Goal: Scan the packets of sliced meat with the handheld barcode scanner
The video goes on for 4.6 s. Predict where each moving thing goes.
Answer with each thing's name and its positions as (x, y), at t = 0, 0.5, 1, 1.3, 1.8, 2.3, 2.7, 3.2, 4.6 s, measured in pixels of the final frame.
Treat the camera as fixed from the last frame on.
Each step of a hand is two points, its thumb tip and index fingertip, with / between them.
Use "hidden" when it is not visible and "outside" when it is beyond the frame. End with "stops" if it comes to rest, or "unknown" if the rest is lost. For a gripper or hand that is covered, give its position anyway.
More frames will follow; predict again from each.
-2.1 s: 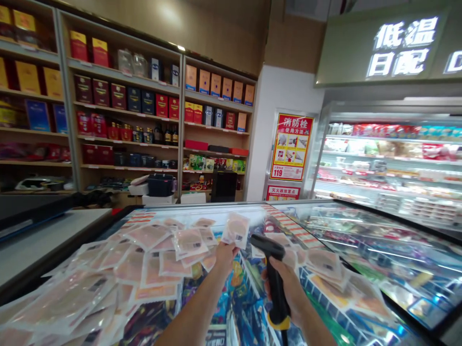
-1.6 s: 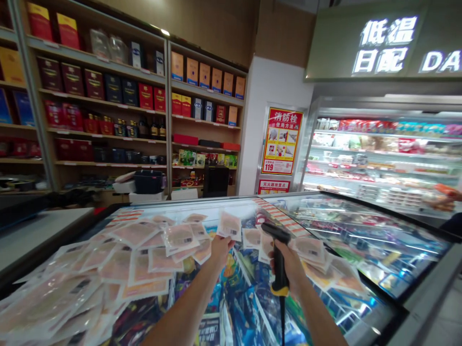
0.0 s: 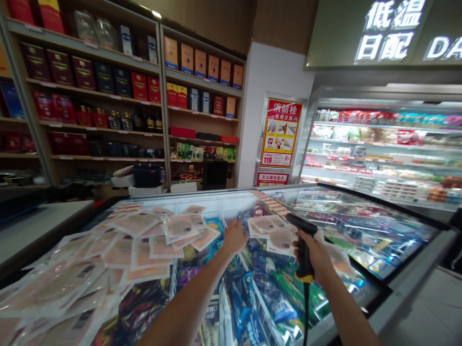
black and yellow barcode scanner: (304, 248) (271, 252) (268, 257) (262, 263) (266, 253) (310, 249) (318, 254) (286, 259) (267, 261)
sliced meat packet: (180, 229) (180, 229) (195, 222) (204, 218) (218, 216) (256, 225) (265, 232) hidden hidden
sliced meat packet: hidden hidden hidden hidden hidden (184, 232) (184, 232) (184, 232) (217, 206)
left hand: (246, 234)/(242, 222) (188, 226)/(178, 218) unknown
right hand: (299, 232)/(298, 237) (266, 235)/(265, 240) (264, 239)/(261, 247) (257, 244)/(252, 252) (262, 235)/(258, 241) (306, 234)/(302, 238) (314, 238)/(311, 243) (282, 241)/(279, 247) (264, 240)/(259, 246)

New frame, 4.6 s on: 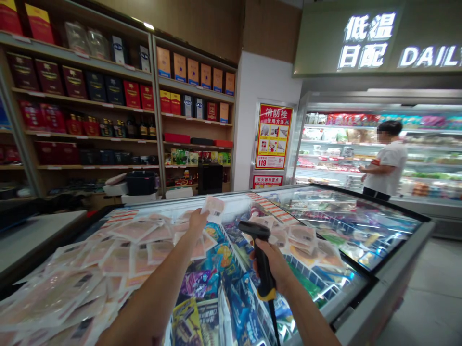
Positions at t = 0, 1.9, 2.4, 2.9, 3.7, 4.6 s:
black and yellow barcode scanner: (261, 259) (306, 249) (267, 254) (263, 258) (273, 250) (304, 251)
sliced meat packet: hidden (189, 246) (189, 246) (205, 234) (228, 215) (263, 224)
right hand: (257, 239)/(254, 246) (301, 233)/(299, 238) (263, 237)/(261, 244) (257, 239)/(255, 248) (269, 231)/(265, 237) (299, 235)/(297, 240)

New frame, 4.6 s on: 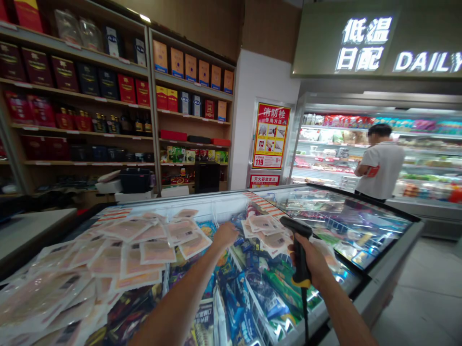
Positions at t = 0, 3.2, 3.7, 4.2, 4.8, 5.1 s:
black and yellow barcode scanner: (300, 251) (308, 251) (277, 255) (250, 266) (244, 269) (246, 268)
sliced meat packet: (182, 232) (265, 228) hidden hidden hidden hidden
sliced meat packet: (194, 245) (194, 245) (194, 245) (182, 240) (189, 233) (199, 219)
right hand: (295, 234)/(293, 240) (302, 235)/(300, 240) (272, 237)/(270, 243) (244, 245)/(243, 255) (238, 249)/(237, 258) (241, 247)/(239, 258)

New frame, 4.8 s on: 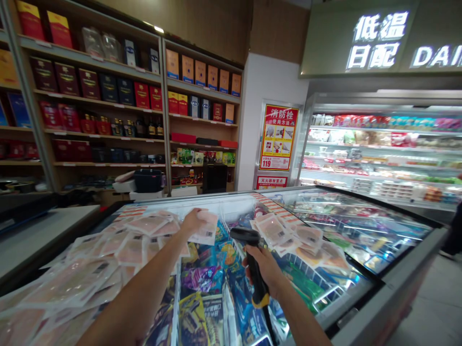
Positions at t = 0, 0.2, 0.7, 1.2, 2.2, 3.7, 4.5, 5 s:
black and yellow barcode scanner: (253, 265) (256, 264) (280, 252) (332, 255) (333, 258) (283, 254) (290, 252) (329, 252)
sliced meat packet: (204, 228) (212, 216) (240, 220) (267, 223) (283, 225) hidden hidden hidden
sliced meat packet: hidden hidden (197, 223) (197, 223) (197, 223) (225, 225) (248, 227) (265, 229)
left hand: (205, 224)/(203, 212) (211, 211)/(206, 199) unknown
right hand: (248, 245)/(247, 255) (251, 244)/(248, 255) (275, 235)/(272, 243) (326, 238)/(323, 242) (328, 241)/(325, 246) (278, 236)/(274, 243) (286, 233)/(282, 240) (321, 235)/(319, 240)

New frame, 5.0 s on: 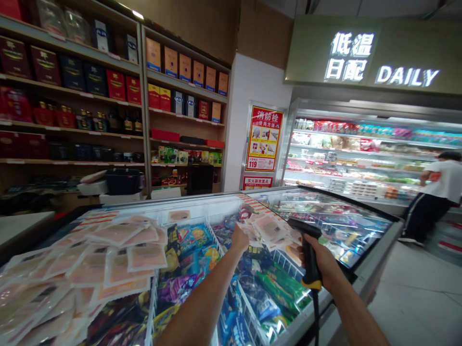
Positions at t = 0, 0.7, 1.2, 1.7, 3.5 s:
black and yellow barcode scanner: (310, 253) (291, 250) (276, 250) (255, 266) (282, 255)
sliced meat packet: (179, 215) (178, 215) (201, 229) (206, 223) hidden
left hand: (244, 237)/(242, 228) (191, 221)/(186, 213) (205, 232)/(202, 228) (203, 227)/(199, 220) (147, 224)/(127, 221)
right hand: (303, 236)/(301, 241) (285, 234)/(284, 239) (270, 234)/(268, 239) (253, 243)/(248, 252) (276, 237)/(274, 242)

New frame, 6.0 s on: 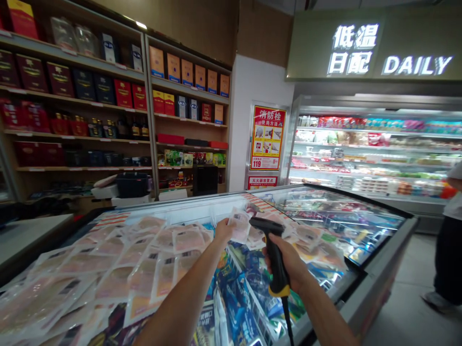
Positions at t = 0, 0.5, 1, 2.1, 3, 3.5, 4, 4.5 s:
black and yellow barcode scanner: (274, 255) (286, 243) (287, 246) (274, 252) (276, 251) (306, 248) (302, 251) (282, 261)
sliced meat packet: (239, 226) (247, 227) (254, 229) hidden hidden hidden hidden hidden
sliced meat packet: (189, 239) (189, 239) (189, 239) (228, 225) (242, 229) (256, 229) (257, 231) (259, 233)
right hand: (270, 235)/(266, 241) (282, 228)/(278, 232) (283, 231)/(280, 237) (270, 233)/(266, 241) (272, 231)/(268, 239) (300, 230)/(297, 235) (297, 234)/(294, 240) (276, 242)/(275, 249)

